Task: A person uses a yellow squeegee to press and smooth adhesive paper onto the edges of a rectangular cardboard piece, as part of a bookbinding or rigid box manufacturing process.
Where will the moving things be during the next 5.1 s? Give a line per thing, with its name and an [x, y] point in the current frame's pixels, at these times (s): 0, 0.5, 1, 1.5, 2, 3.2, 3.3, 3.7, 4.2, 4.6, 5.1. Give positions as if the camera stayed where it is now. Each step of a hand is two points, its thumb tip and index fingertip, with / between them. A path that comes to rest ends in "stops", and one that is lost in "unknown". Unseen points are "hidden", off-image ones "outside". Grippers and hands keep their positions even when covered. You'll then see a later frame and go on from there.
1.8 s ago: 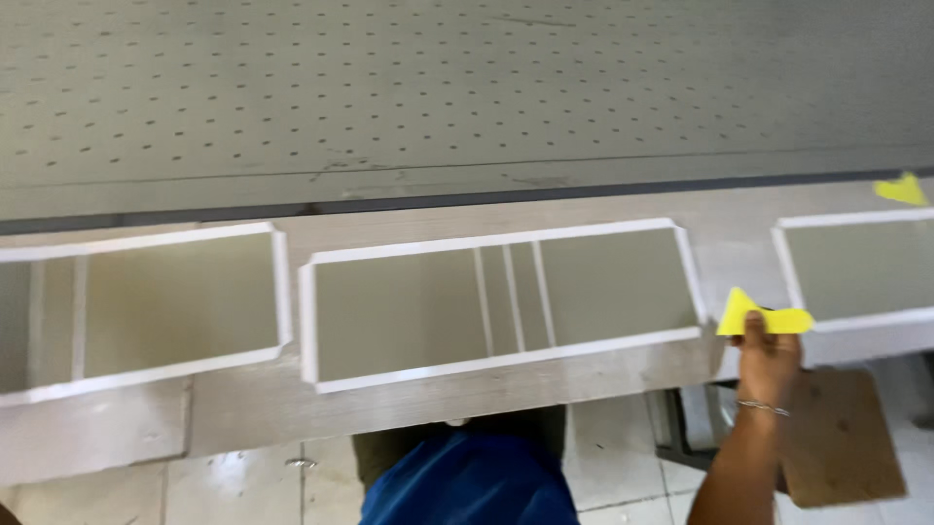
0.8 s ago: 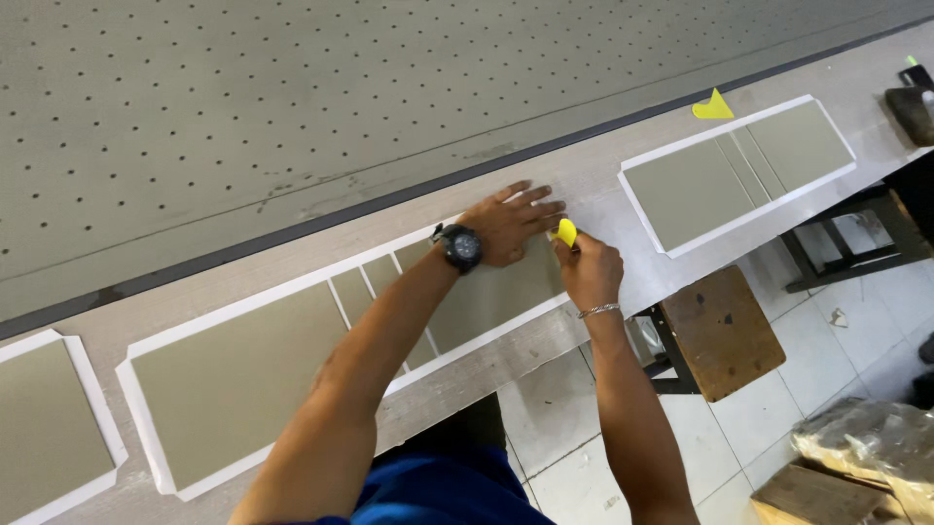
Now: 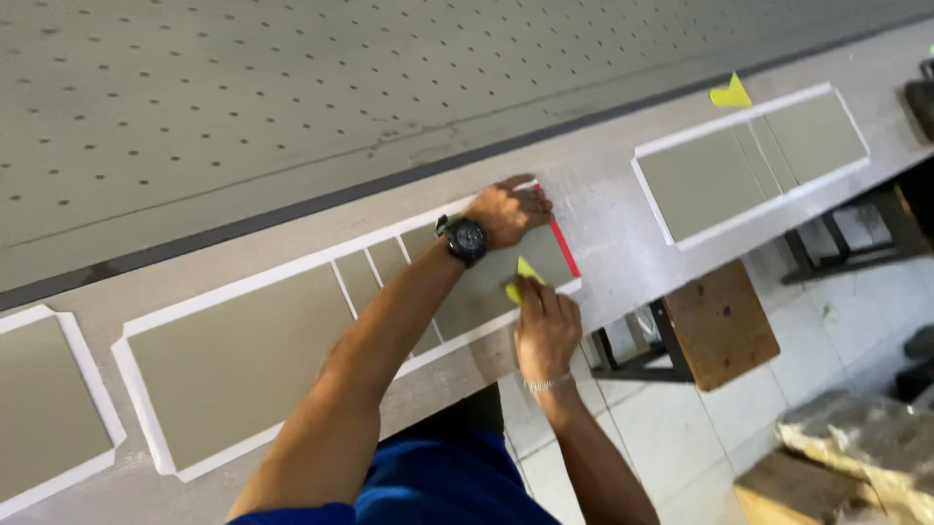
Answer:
yellow plastic squeegee: [522, 279] [557, 197] [587, 304] [501, 175] [539, 237] [486, 211] [471, 225] [549, 192] [467, 225] [492, 257] [430, 242]
grey cardboard cover with red paper: [358, 319] [350, 329] [348, 329] [354, 326] [357, 328] [356, 327] [355, 329] [356, 329] [401, 309] [402, 310] [403, 319]
left hand: [552, 226]/[561, 232] [491, 248]/[461, 197] [490, 266]/[452, 228] [479, 259]/[460, 230] [467, 289]/[455, 243] [486, 278]/[476, 234] [476, 285]/[466, 238] [443, 297]/[433, 245] [450, 285]/[423, 248] [439, 305]/[421, 258] [437, 320]/[416, 269]
right hand: [530, 306]/[523, 290] [543, 209]/[540, 206] [588, 309]/[580, 306] [506, 198]/[508, 184] [554, 244]/[544, 231] [493, 231]/[495, 226] [477, 240]/[479, 233] [544, 200]/[547, 193] [479, 235]/[463, 231] [506, 263]/[489, 259] [438, 253]/[435, 245]

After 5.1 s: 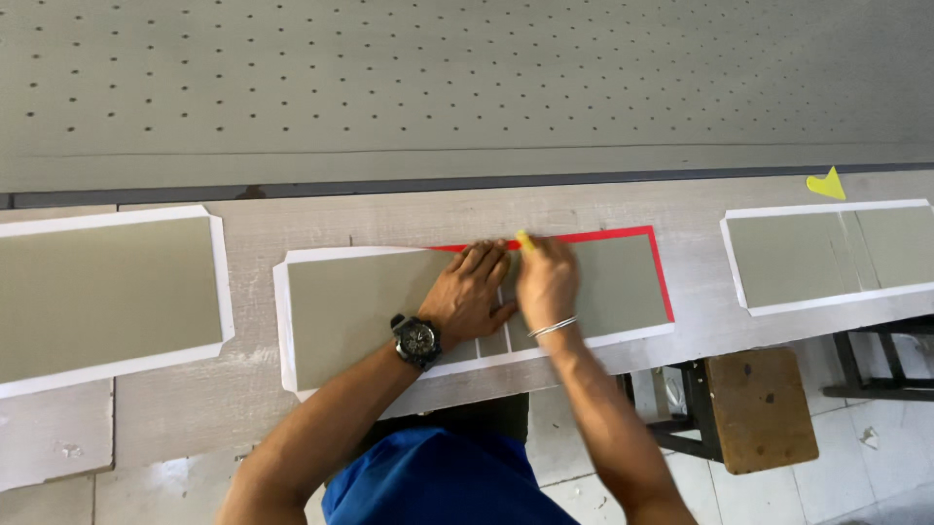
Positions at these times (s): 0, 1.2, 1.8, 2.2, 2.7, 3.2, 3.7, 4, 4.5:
yellow plastic squeegee: [525, 242] [550, 267] [516, 246] [510, 260] [470, 247] [444, 257] [579, 214] [374, 259] [707, 212]
grey cardboard cover with red paper: [479, 306] [530, 287] stops
left hand: [515, 314]/[510, 262] [511, 288]/[498, 250] [499, 305]/[489, 265] [490, 294]/[485, 272] [431, 303]/[420, 261] [421, 311]/[409, 269] [420, 308]/[390, 268] [395, 309]/[384, 274] [461, 278]/[427, 249]
right hand: [530, 254]/[530, 246] [561, 284]/[539, 273] [522, 262]/[520, 250] [524, 275]/[499, 259] [488, 260]/[466, 251] [460, 266]/[432, 261] [566, 236]/[574, 233] [392, 275]/[393, 262] [696, 210]/[710, 219]

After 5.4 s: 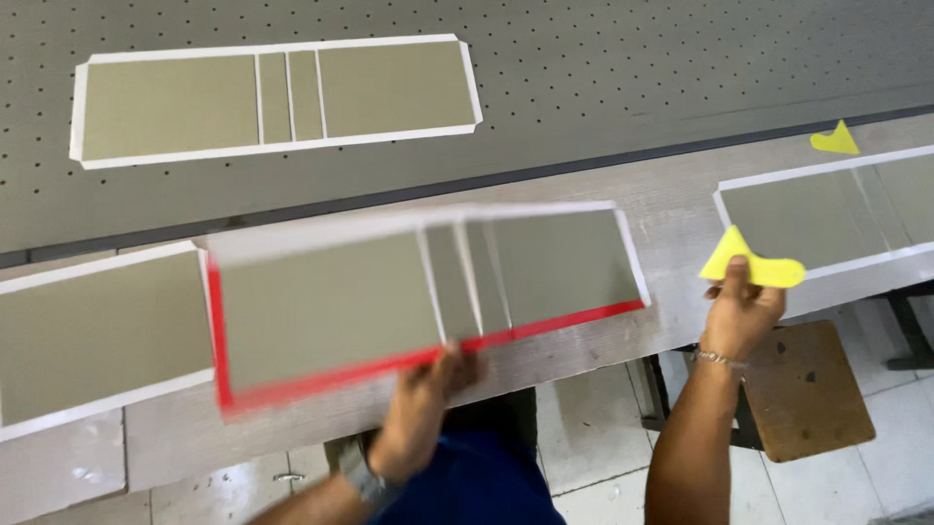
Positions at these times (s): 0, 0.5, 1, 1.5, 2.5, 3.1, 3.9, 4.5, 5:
yellow plastic squeegee: [749, 264] [659, 307] [682, 306] [707, 282] [642, 253] [679, 224] [639, 240] [559, 257] [626, 228]
grey cardboard cover with red paper: [438, 295] [444, 327] [446, 326] [448, 327] [450, 322] [446, 318] [442, 316] [438, 316] [433, 318]
left hand: [453, 357]/[471, 379] [563, 301]/[563, 291] [619, 273]/[654, 244] [621, 272]/[641, 255] [553, 288]/[514, 237] [559, 297]/[538, 250] [543, 311]/[536, 261] [544, 312]/[526, 279] [543, 313]/[525, 281]
right hand: [740, 269]/[742, 274] [646, 318]/[657, 321] [675, 317]/[684, 320] [689, 284]/[704, 290] [643, 271]/[635, 260] [665, 238]/[668, 228] [639, 257]/[624, 246] [575, 269]/[559, 263] [630, 243]/[634, 240]

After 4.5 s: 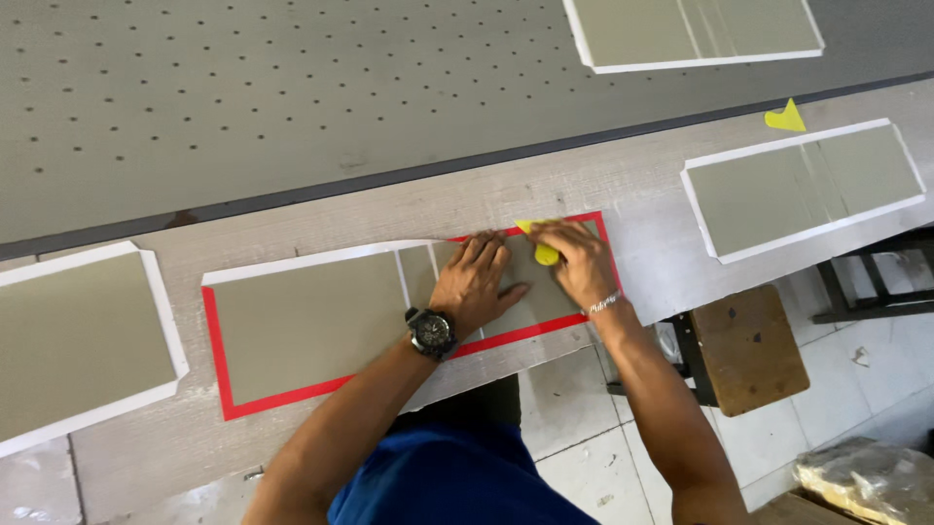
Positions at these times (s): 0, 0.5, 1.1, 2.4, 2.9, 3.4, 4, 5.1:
yellow plastic squeegee: [539, 242] [600, 210] [564, 220] [469, 245] [463, 236] [529, 197] [397, 251] [372, 263]
grey cardboard cover with red paper: [417, 308] [412, 309] [434, 307] [432, 313] [462, 288] [461, 283] [459, 292] [453, 292]
left hand: [525, 298]/[507, 266] [524, 299]/[505, 268] [542, 287]/[524, 259] [436, 338]/[418, 282] [465, 310]/[441, 266] [465, 307]/[441, 268] [391, 314]/[360, 275] [341, 331]/[312, 300]
right hand: [554, 253]/[539, 248] [604, 225]/[609, 221] [565, 233]/[566, 229] [485, 267]/[474, 256] [481, 249]/[459, 240] [522, 222]/[524, 216] [412, 260]/[397, 258] [367, 278]/[375, 276]

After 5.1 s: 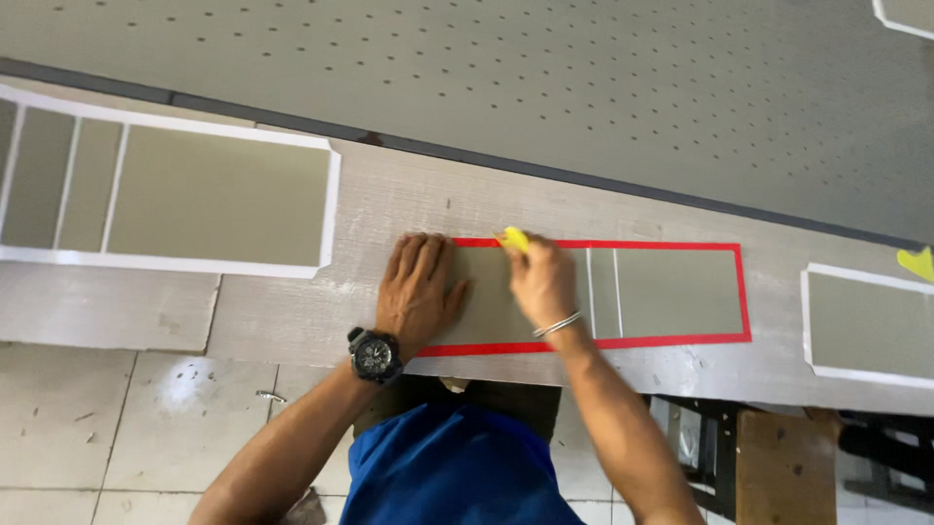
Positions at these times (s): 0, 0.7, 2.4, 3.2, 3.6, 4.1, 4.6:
yellow plastic squeegee: [514, 239] [475, 223] [723, 132] [780, 281] [725, 422] [735, 350] [738, 364]
grey cardboard cover with red paper: [578, 293] [573, 295] [698, 3] [699, 94] stops
grey cardboard cover with red paper: [117, 185] [117, 185] [114, 189] [530, 282] [543, 284] [532, 287] [531, 282]
left hand: [467, 287]/[457, 250] [413, 272]/[420, 253] [384, 259]/[338, 215] [688, 369]/[696, 324] [679, 318]/[720, 300] [697, 341]/[760, 336] [723, 314]/[728, 322]
right hand: [505, 251]/[510, 253] [464, 242]/[467, 235] [675, 106]/[693, 120] [767, 293]/[774, 287] [721, 422]/[726, 421] [721, 352]/[727, 354] [717, 365]/[721, 355]

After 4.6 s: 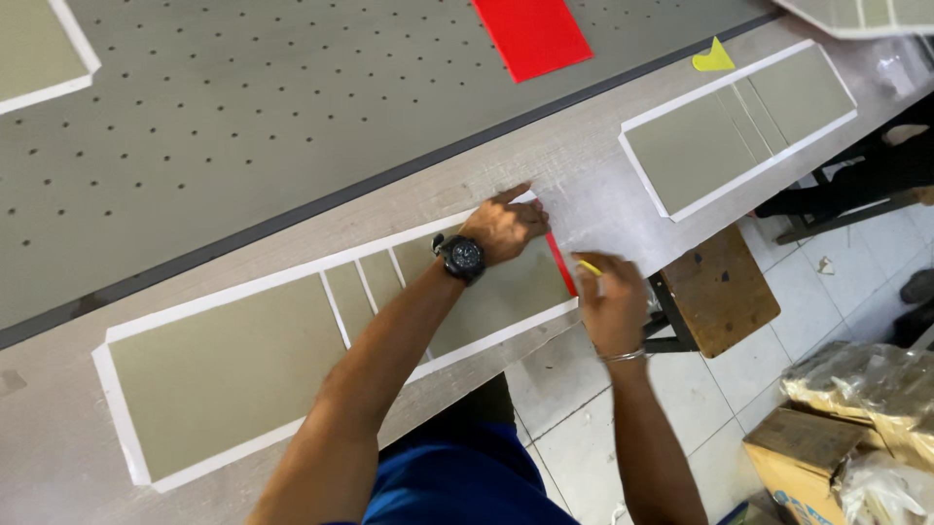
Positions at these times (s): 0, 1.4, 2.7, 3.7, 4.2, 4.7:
yellow plastic squeegee: [588, 267] [315, 26] [393, 22] [349, 52] [342, 90] [354, 96]
grey cardboard cover with red paper: [344, 332] [369, 322] stops
grey cardboard cover with red paper: [38, 50] outside outside outside outside outside
left hand: [549, 232]/[560, 235] outside [48, 96]/outside outside outside outside
right hand: [573, 278]/[570, 267] [303, 27]/[317, 19] [385, 26]/[408, 30] [330, 52]/[351, 38] [327, 89]/[343, 73] [346, 93]/[359, 84]

